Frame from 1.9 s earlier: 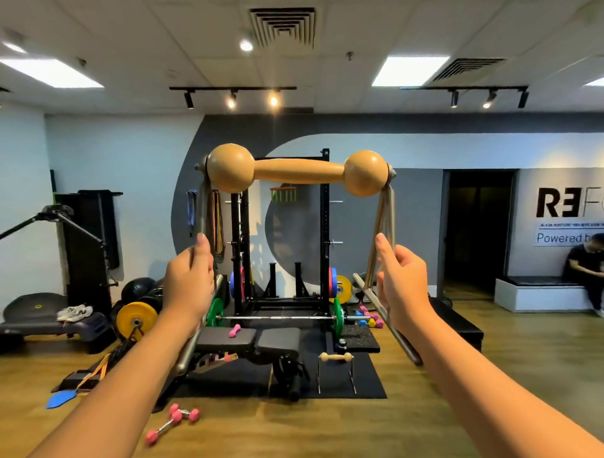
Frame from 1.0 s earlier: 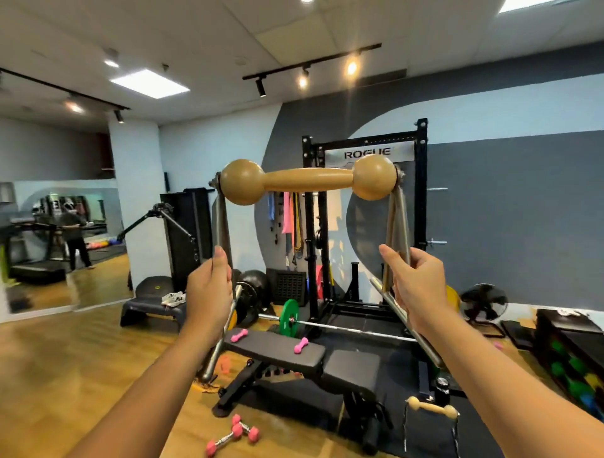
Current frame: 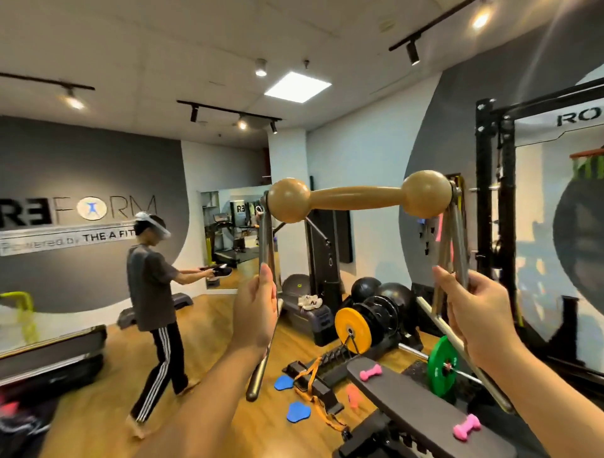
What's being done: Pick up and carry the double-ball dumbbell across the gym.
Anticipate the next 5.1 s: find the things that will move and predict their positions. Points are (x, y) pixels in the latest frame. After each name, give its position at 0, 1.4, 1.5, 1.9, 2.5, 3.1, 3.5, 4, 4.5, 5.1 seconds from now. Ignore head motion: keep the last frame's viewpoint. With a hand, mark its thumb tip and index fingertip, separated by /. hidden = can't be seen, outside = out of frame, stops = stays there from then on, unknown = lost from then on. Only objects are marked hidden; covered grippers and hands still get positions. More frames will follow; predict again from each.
wooden double-ball dumbbell on metal legs: (357, 197) (152, 209) (152, 208) (152, 208) (142, 212) (143, 214) (141, 216) (136, 217) (136, 220) (132, 222)
left hand: (263, 264)/(272, 296) (101, 243)/(108, 259) (106, 240)/(113, 255) (117, 234)/(124, 246) (114, 230)/(119, 239) (124, 230)/(126, 238) (123, 230)/(125, 236) (120, 228)/(121, 235) stops
right hand: (433, 267)/(433, 286) (192, 238)/(195, 247) (190, 236)/(194, 244) (185, 228)/(186, 235) (168, 228)/(169, 234) (165, 227)/(165, 231) (161, 228)/(162, 231) (153, 228)/(153, 230) (152, 228)/(151, 230) (147, 229)/(147, 233)

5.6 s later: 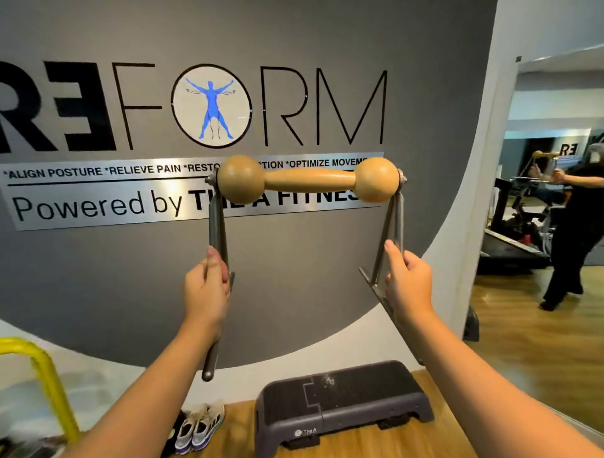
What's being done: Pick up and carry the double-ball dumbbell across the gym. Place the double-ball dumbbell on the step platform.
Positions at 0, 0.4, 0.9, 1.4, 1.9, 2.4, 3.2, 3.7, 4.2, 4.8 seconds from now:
wooden double-ball dumbbell on metal legs: (310, 179) (324, 192) (320, 210) (320, 230) (309, 279) (300, 323) (305, 345) stops
left hand: (214, 243)/(228, 276) (263, 239)/(272, 262) (275, 247)/(278, 265) (280, 262)/(286, 275) (277, 313)/(280, 311) (271, 362)/(271, 360) (277, 376)/(278, 375) (278, 377)/(279, 376) (278, 377)/(280, 377) (280, 385)/(282, 393)
right hand: (387, 240)/(392, 270) (371, 232)/(377, 245) (353, 243)/(356, 249) (345, 266)/(349, 271) (331, 310)/(334, 315) (326, 352)/(327, 357) (330, 370)/(329, 373) (332, 373)/(331, 376) (332, 374)/(330, 378) (326, 386)/(325, 390)

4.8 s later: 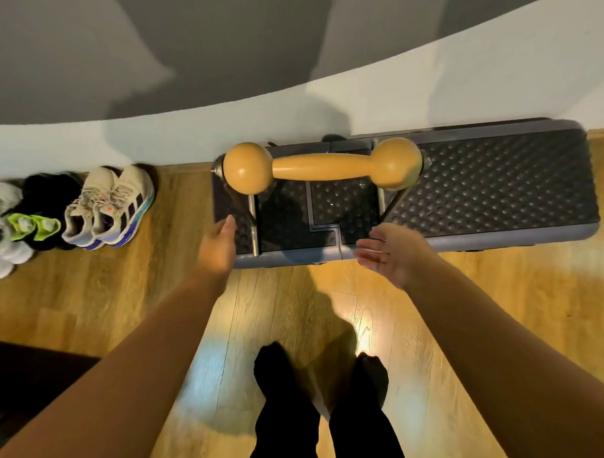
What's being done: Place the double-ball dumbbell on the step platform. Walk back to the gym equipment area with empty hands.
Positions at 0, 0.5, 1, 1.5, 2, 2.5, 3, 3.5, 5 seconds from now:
left hand: (229, 218)/(241, 223) (209, 100)/(250, 112) unknown
right hand: (370, 235)/(365, 238) (351, 111)/(332, 105) unknown

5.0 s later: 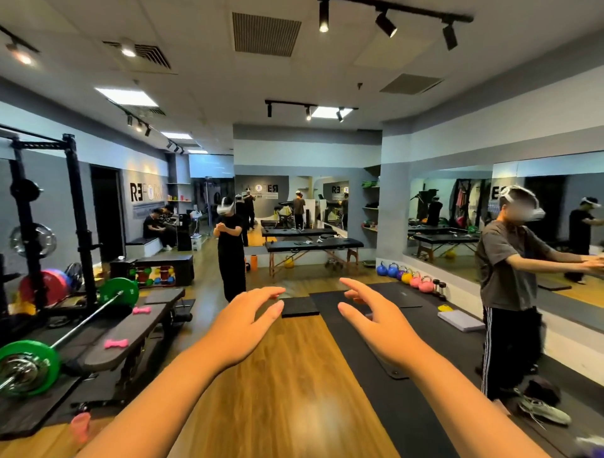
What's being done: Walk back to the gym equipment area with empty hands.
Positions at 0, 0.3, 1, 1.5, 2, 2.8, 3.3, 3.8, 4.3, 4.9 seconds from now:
left hand: (281, 300)/(286, 286) (281, 280)/(285, 270) (281, 239)/(281, 235) (284, 228)/(285, 226) (290, 223)/(290, 221) (285, 222)/(285, 221) (280, 220)/(278, 219) (269, 219)/(268, 218) (254, 216)/(252, 215) (233, 219)/(230, 219)
right hand: (340, 300)/(340, 273) (314, 276)/(315, 260) (298, 239)/(298, 231) (297, 228)/(298, 223) (303, 220)/(302, 216) (294, 219)/(293, 216) (289, 218)/(287, 215) (276, 217)/(274, 214) (260, 214)/(259, 212) (236, 217)/(233, 215)

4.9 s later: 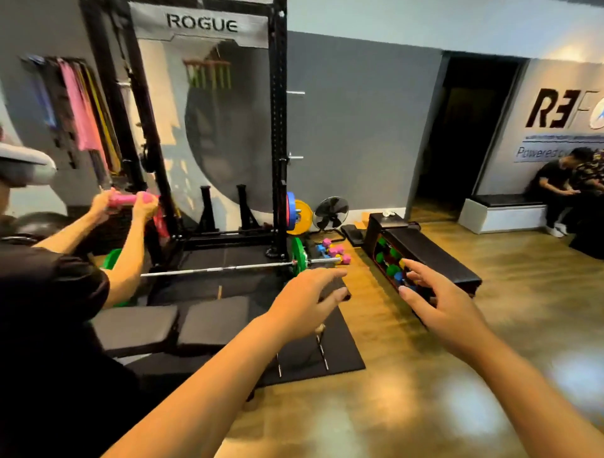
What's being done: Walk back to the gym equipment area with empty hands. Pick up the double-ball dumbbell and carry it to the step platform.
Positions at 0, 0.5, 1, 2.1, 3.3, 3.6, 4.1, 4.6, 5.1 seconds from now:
left hand: (344, 289)/(346, 270) (396, 269)/(393, 255) (461, 294)/(448, 274) (289, 294)/(287, 279) (299, 242)/(300, 239) (301, 260)/(300, 257) (277, 305)/(276, 308) (291, 347)/(277, 346) (282, 351)/(281, 354)
right hand: (402, 288)/(401, 259) (427, 259)/(425, 234) (489, 288)/(479, 261) (333, 293)/(326, 271) (321, 242)/(320, 237) (317, 267)/(317, 259) (320, 323)/(325, 311) (317, 348)/(322, 341) (318, 350)/(320, 351)

